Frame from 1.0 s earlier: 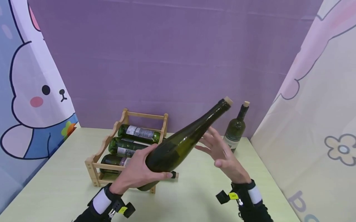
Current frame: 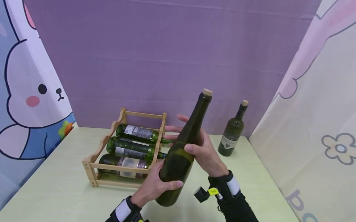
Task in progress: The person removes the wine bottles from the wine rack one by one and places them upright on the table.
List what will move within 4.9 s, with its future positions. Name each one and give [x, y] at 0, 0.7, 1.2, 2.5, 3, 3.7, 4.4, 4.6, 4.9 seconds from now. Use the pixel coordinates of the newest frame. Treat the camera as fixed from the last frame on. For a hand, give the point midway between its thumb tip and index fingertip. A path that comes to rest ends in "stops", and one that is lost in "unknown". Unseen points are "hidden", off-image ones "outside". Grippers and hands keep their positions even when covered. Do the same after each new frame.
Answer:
tall tapered green bottle without label: [182, 154] [186, 157] [192, 159] [215, 150] [227, 145] [242, 143] stops
left hand: [179, 167] [183, 170] [184, 170] [151, 170] stops
right hand: [179, 128] [177, 145] [182, 146] [206, 137] [218, 129] [233, 126] [237, 129] stops

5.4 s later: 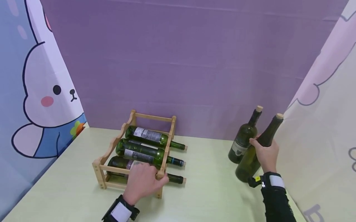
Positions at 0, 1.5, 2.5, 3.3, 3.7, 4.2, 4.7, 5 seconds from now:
right hand: [249, 136] [257, 141] [246, 148] [216, 154] [204, 156] [190, 160] [180, 164] [175, 166]

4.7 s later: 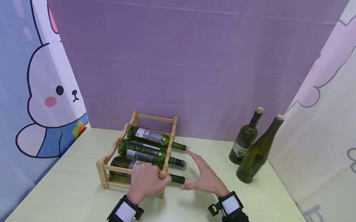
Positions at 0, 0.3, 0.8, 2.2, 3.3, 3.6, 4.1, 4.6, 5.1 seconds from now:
green wine bottle with purple and cream label: [133, 166] [133, 166] [133, 166] [133, 166] [134, 165] [134, 166] [137, 164] [153, 166] [165, 172]
right hand: [182, 164] [177, 166] [173, 171] [167, 179] [168, 178] [170, 177] [172, 177] [179, 179] [186, 182]

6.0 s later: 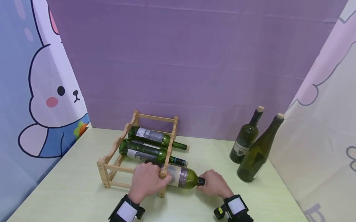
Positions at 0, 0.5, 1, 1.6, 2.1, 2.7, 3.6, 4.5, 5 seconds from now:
green wine bottle with purple and cream label: [178, 176] [185, 177] [191, 178] [198, 179] [204, 177] [208, 174] [207, 171] [198, 171] [194, 173]
left hand: [161, 174] [162, 174] [161, 173] [162, 174] [161, 174] [162, 174] [169, 165] [186, 168] [181, 169]
right hand: [198, 184] [204, 186] [211, 187] [217, 188] [223, 188] [226, 184] [229, 182] [223, 180] [221, 182]

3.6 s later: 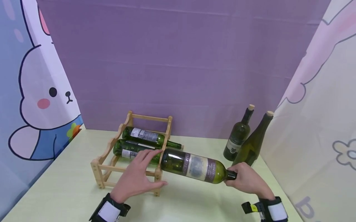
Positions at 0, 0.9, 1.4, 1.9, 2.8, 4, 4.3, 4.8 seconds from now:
green wine bottle with purple and cream label: [201, 168] [192, 169] [188, 171] [187, 172] [191, 168] [187, 169] [187, 171] [189, 174]
left hand: [164, 163] [180, 166] [175, 167] [172, 170] [173, 172] [182, 177] [183, 179] [184, 181]
right hand: [222, 179] [216, 177] [214, 179] [211, 173] [227, 146] [189, 140] [179, 150] [184, 155]

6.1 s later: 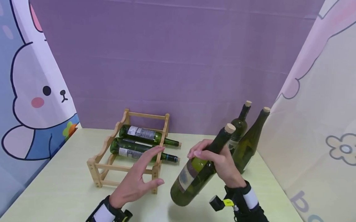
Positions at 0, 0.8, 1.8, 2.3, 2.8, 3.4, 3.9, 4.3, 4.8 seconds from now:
green wine bottle with purple and cream label: [199, 169] [212, 152] [215, 134] stops
left hand: [164, 160] [153, 173] stops
right hand: [194, 150] [206, 133] [209, 116] [208, 118] [211, 117] [211, 117] [212, 117] [210, 118] [216, 114]

